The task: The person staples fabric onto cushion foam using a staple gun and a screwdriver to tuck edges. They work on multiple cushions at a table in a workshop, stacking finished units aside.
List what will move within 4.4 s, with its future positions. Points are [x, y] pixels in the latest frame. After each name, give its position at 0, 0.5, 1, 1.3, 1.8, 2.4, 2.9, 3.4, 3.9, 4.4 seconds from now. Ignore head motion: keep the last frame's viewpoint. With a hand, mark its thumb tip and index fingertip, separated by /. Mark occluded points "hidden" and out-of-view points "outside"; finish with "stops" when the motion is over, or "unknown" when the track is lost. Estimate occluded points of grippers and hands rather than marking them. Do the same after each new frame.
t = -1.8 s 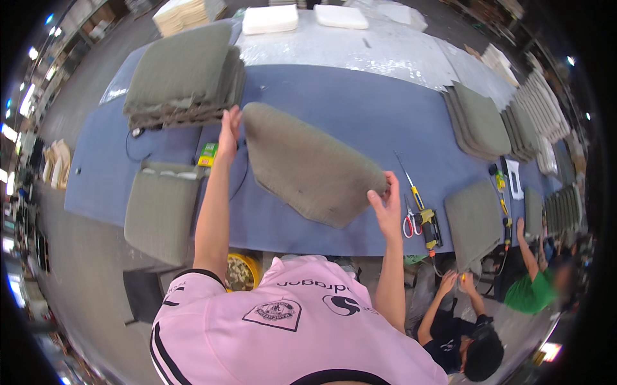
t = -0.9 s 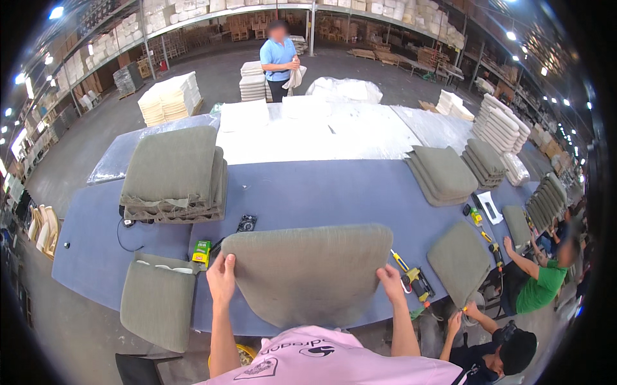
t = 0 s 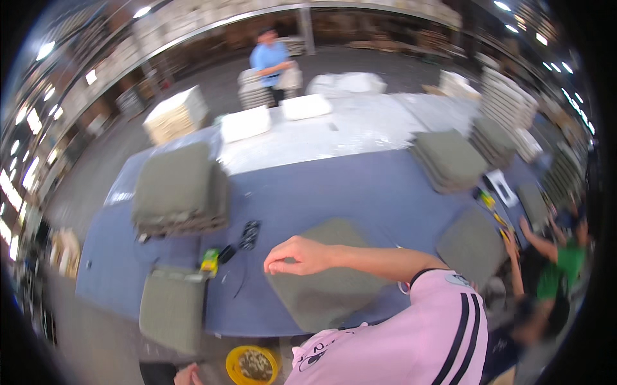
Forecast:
olive-green fabric seat cushion: [326, 279] [326, 279] [326, 279] [326, 279] [326, 279] [328, 272] [335, 282] [341, 282] [337, 288] [337, 288]
left hand: [194, 370]/[191, 364] outside [320, 244]/[316, 237] outside [227, 335]/[223, 334] [298, 237]/[285, 233] [303, 246]/[297, 235] [352, 328]/[355, 325] [344, 307]/[339, 295] [330, 331]/[317, 319]

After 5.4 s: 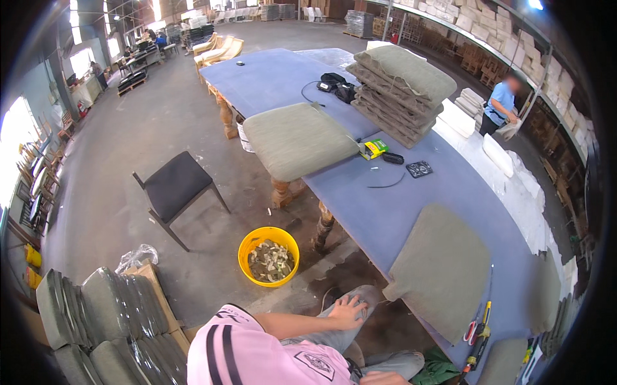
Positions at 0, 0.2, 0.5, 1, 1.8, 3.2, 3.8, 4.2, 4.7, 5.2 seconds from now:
olive-green fabric seat cushion: [441, 269] [441, 269] [441, 269] [441, 269] [454, 259] [427, 288] stops
long screwdriver with yellow and blue handle: [489, 300] [489, 300] [489, 300] [489, 300] [489, 300] [507, 275] [441, 320] [452, 311] [453, 310] [415, 331]
left hand: [360, 321]/[366, 304] [352, 318]/[360, 303] [350, 298]/[361, 282] [355, 301]/[364, 290] [404, 265]/[401, 278] [445, 226]/[446, 213] stops
right hand: outside outside outside outside [464, 311]/[448, 320] [492, 306]/[494, 303] [451, 356]/[461, 334] [470, 343]/[474, 321] [474, 339]/[476, 318] [417, 361]/[424, 350]

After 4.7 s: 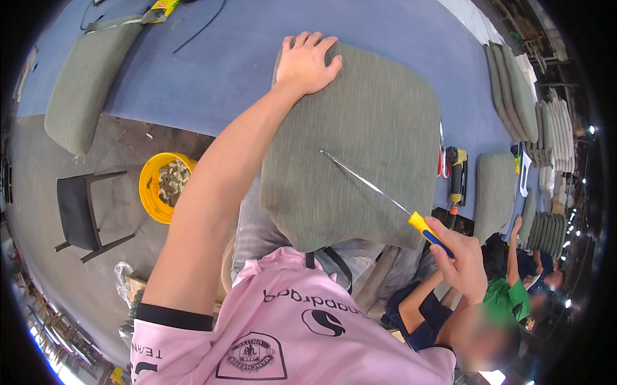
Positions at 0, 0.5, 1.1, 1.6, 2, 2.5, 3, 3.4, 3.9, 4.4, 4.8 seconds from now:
olive-green fabric seat cushion: [353, 146] [353, 150] [357, 149] [358, 149] [357, 147] [359, 152] [366, 159] [368, 155] [364, 154] [355, 154] [355, 154]
long screwdriver with yellow and blue handle: [391, 200] [357, 215] [339, 216] [342, 220] [346, 218] [348, 224] [328, 212] [338, 213] [331, 200] [307, 226] [398, 233]
left hand: [336, 58]/[332, 37] [336, 59]/[332, 37] [335, 57]/[332, 37] [334, 57]/[332, 37] [334, 57]/[331, 37] [335, 58]/[333, 38] [290, 133]/[293, 105] [298, 139]/[306, 102] [298, 123]/[301, 112] [260, 144]/[259, 136] [227, 157]/[224, 125]
right hand: [434, 249]/[431, 218] [373, 259]/[378, 241] [345, 258]/[354, 244] [342, 264]/[354, 245] [354, 259]/[340, 256] [354, 258]/[354, 257] [325, 242]/[331, 235] [336, 241]/[339, 240] [339, 224]/[322, 236] [313, 260]/[317, 243] [386, 263]/[399, 248]

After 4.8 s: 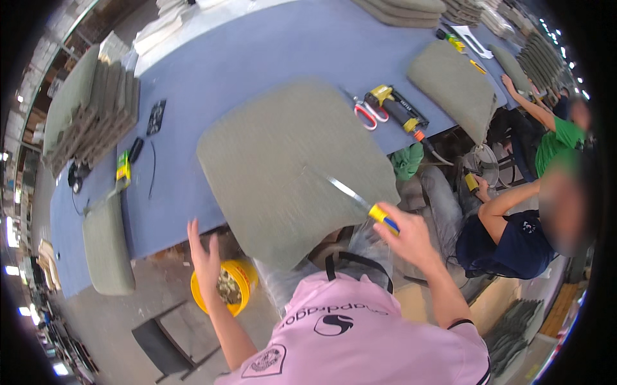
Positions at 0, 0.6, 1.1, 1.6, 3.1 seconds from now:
long screwdriver with yellow and blue handle: [357, 197] [365, 190] [352, 226] [338, 225] [344, 216]
left hand: [213, 238]/[197, 220] [267, 78]/[267, 75] [281, 83]/[280, 80] [278, 86]/[278, 82] [278, 87]/[279, 83]
right hand: [376, 228]/[379, 207] [396, 212]/[393, 192] [370, 253]/[365, 254] [351, 248]/[353, 256] [351, 241]/[355, 248]

